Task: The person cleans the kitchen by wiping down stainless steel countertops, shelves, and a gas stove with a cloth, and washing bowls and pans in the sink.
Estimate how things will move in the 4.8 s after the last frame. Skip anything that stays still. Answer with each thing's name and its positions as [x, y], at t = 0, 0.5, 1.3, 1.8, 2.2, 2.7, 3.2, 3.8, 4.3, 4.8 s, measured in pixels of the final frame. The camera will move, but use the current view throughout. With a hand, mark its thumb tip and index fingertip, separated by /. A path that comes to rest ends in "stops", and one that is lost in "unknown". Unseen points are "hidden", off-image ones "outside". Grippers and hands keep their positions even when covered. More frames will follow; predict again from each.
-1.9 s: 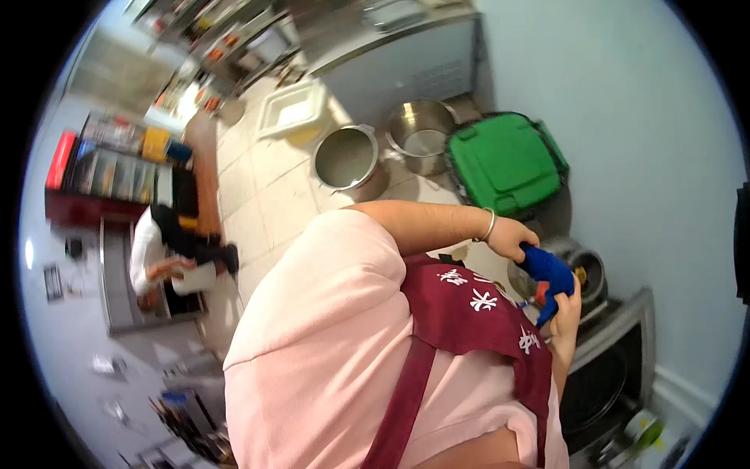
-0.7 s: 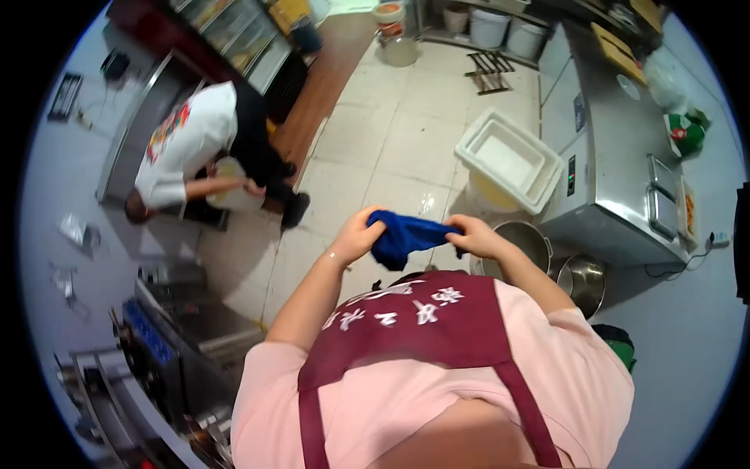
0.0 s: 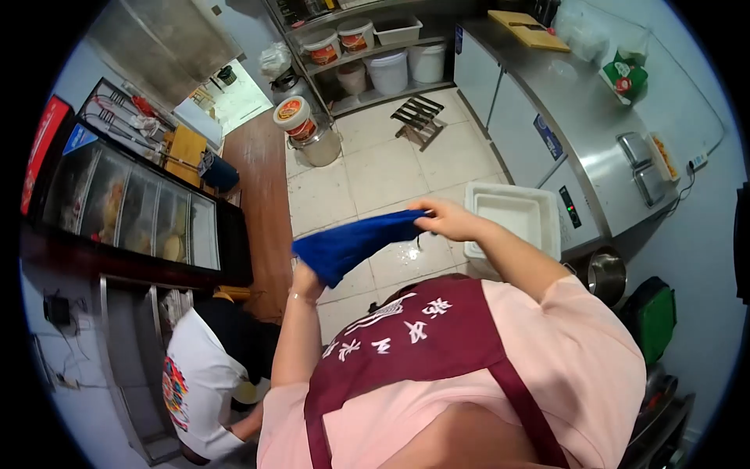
blue cleaning cloth: [354, 243] [389, 115] [457, 37] [491, 21] outside [483, 1] [472, 9] [505, 28] [550, 52] [581, 78]
round clear plastic lid: [562, 70] [562, 70] [562, 70] [562, 70] [562, 70] [562, 70] [562, 70] [567, 69] [579, 77] [600, 102]
left hand: [325, 243]/[337, 234] [394, 95]/[393, 96] outside outside outside [475, 1]/outside [474, 9]/[473, 5] [507, 30]/[511, 26] [557, 53]/[562, 49] [587, 78]/[596, 80]
right hand: [417, 224]/[410, 215] [393, 100]/[393, 93] [466, 25]/[463, 25] [496, 11]/[494, 13] outside [496, 6]/[501, 8] [512, 26]/[511, 28] [552, 53]/[555, 54] [569, 61]/[572, 61] [587, 84]/[591, 83]

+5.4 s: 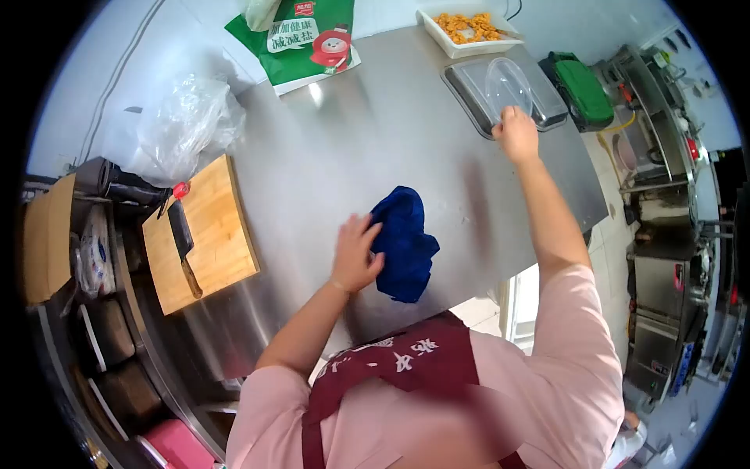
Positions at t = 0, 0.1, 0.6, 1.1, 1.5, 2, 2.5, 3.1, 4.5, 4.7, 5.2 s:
blue cleaning cloth: [403, 244] [399, 243] [387, 248] [275, 338] [385, 279] [547, 171] [623, 224] [412, 295] [566, 160] [562, 158] [450, 249]
round clear plastic lid: [509, 90] [501, 88] [492, 94] stops
left hand: [377, 255]/[376, 226] [336, 268]/[328, 243] [280, 340]/[264, 327] [276, 395]/[262, 384] [333, 334]/[315, 312] [368, 311]/[331, 284] [362, 312]/[325, 284] unknown
right hand: [502, 126]/[505, 118] [499, 118]/[502, 108] [369, 244]/[368, 213] [296, 360]/[279, 348] [390, 284]/[377, 271] [555, 169]/[556, 156] [631, 211]/[642, 199] [434, 319]/[417, 313] [572, 146]/[578, 135] [564, 149]/[573, 138] [454, 246]/[439, 243]

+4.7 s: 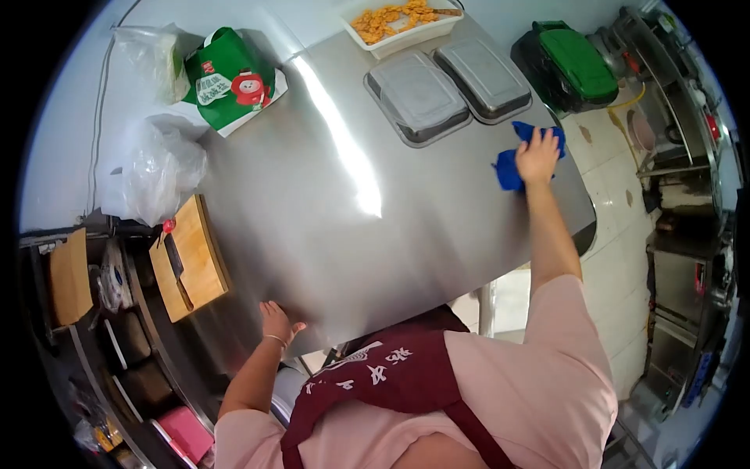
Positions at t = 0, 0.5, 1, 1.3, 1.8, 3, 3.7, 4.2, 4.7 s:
blue cleaning cloth: [523, 156] [363, 278] [544, 152] [614, 219] [557, 305] [243, 369] [244, 369] [242, 376] [298, 401]
right hand: [522, 144]/[535, 129] [365, 276]/[347, 274] [556, 148]/[560, 133] [616, 212]/[623, 207] [569, 299]/[568, 286] [260, 374]/[242, 366] [260, 373]/[241, 367] [259, 376]/[239, 375] [292, 402]/[289, 395]

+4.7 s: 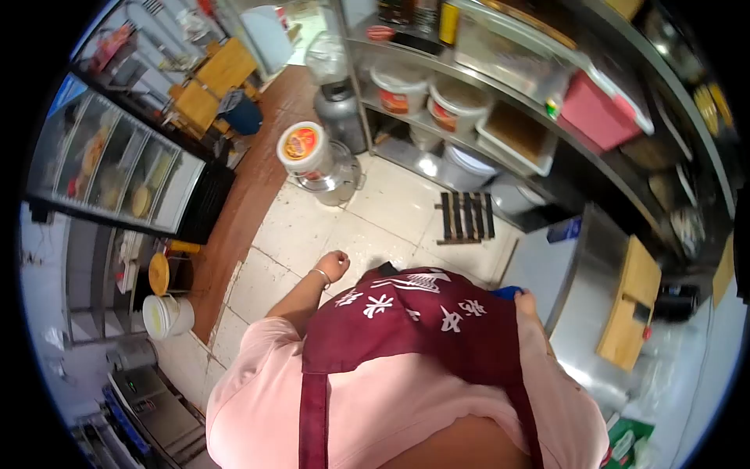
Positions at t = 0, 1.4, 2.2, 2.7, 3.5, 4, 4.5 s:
blue cleaning cloth: [507, 293] [227, 240] [115, 332] [94, 339] [67, 231] [62, 278] [63, 310]
left hand: [347, 263]/[343, 260] [294, 373]/[299, 375] [117, 342]/[122, 336] [91, 346]/[92, 339] [72, 344]/[72, 342] [66, 346]/[66, 349] [73, 370]/[75, 369]
right hand: [515, 293]/[519, 290] [213, 229]/[218, 232] [107, 324]/[109, 326] [93, 337]/[92, 337] [65, 236]/[66, 225] [61, 287]/[61, 278] [64, 319]/[63, 313]

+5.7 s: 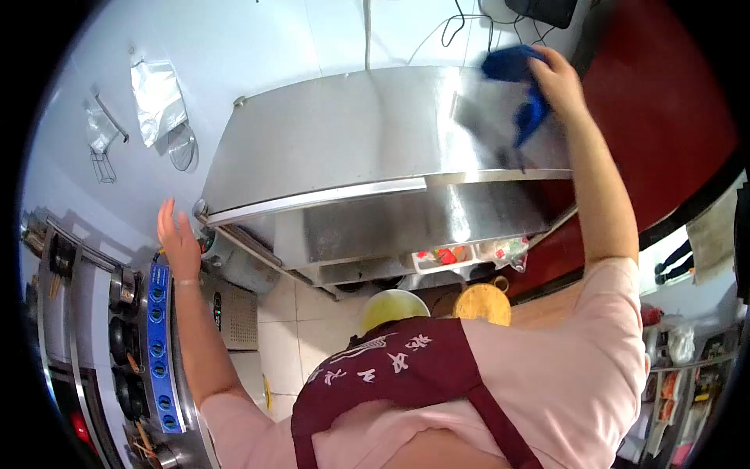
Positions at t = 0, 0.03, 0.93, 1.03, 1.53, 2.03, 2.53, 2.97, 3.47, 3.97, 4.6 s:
blue cleaning cloth: [521, 82] [542, 89] [337, 86] [306, 91] [222, 198] [518, 141] [559, 277] [527, 212] [441, 204] hidden hidden
left hand: [180, 217]/[173, 202] [182, 209]/[175, 195] [197, 192]/[192, 181] [198, 193]/[191, 181] [196, 192]/[190, 183] [200, 192]/[195, 182] [197, 194]/[188, 186] [205, 195]/[200, 182] [208, 190]/[204, 190] [214, 196]/[206, 183] unknown
right hand: [527, 63]/[526, 53] [547, 69]/[547, 61] [316, 91]/[319, 82] [286, 99]/[289, 90] [236, 204]/[214, 199] [551, 161]/[534, 145] [574, 265]/[570, 262] [528, 212]/[534, 198] [426, 209]/[431, 192] [462, 188]/[466, 185] unknown

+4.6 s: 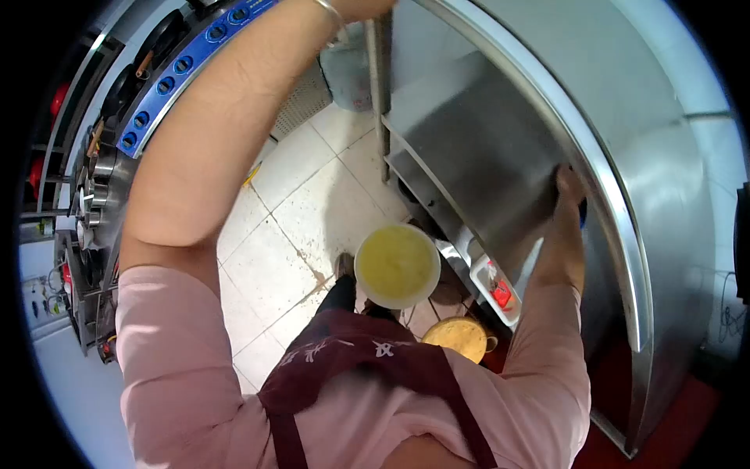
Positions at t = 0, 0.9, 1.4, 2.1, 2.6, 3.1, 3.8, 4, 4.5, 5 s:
blue cleaning cloth: hidden [358, 173] [475, 220] [409, 187] [433, 158] [485, 211] [250, 233] [266, 222] [229, 114] [270, 25]

